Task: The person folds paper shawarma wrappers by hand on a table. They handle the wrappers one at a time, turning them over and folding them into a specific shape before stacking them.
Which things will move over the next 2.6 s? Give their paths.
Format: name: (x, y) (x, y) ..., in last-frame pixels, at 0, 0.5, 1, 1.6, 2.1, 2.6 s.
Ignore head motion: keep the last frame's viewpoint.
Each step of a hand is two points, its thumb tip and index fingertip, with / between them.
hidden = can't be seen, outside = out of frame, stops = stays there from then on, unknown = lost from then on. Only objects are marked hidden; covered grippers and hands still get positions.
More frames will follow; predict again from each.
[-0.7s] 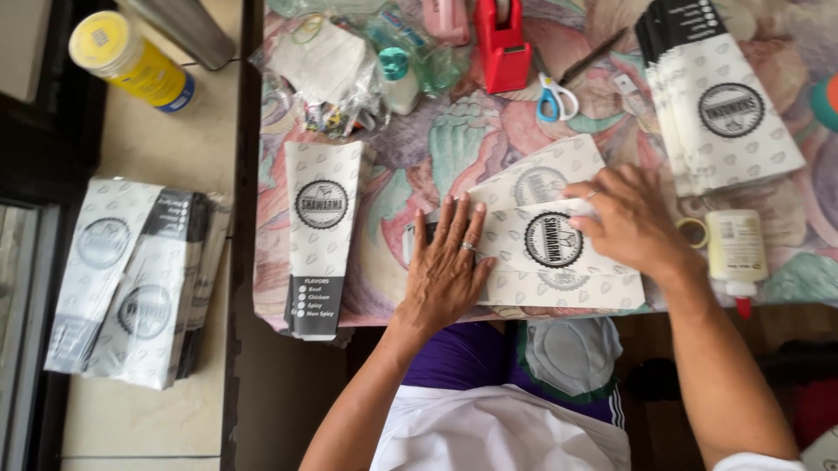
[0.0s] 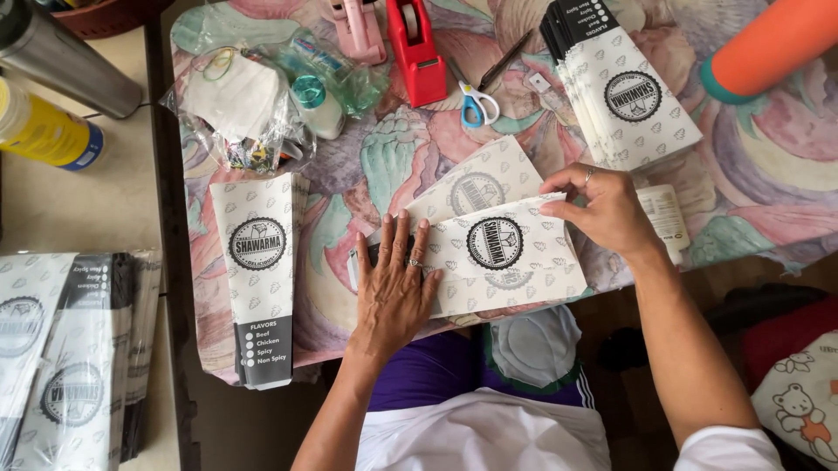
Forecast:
folded white shawarma wrapper with black logo: (477, 245) (485, 247) (464, 263) (310, 249) (258, 268) (257, 272)
left hand: (440, 271)/(426, 220) (459, 312)/(430, 224) (399, 303)/(414, 252) (334, 309)/(288, 290) (304, 307)/(243, 299) (391, 298)/(368, 276)
right hand: (543, 211)/(543, 191) (555, 189)/(561, 173) (537, 195)/(540, 175) (543, 189)/(528, 176) (529, 276)/(520, 237) (517, 303)/(512, 276)

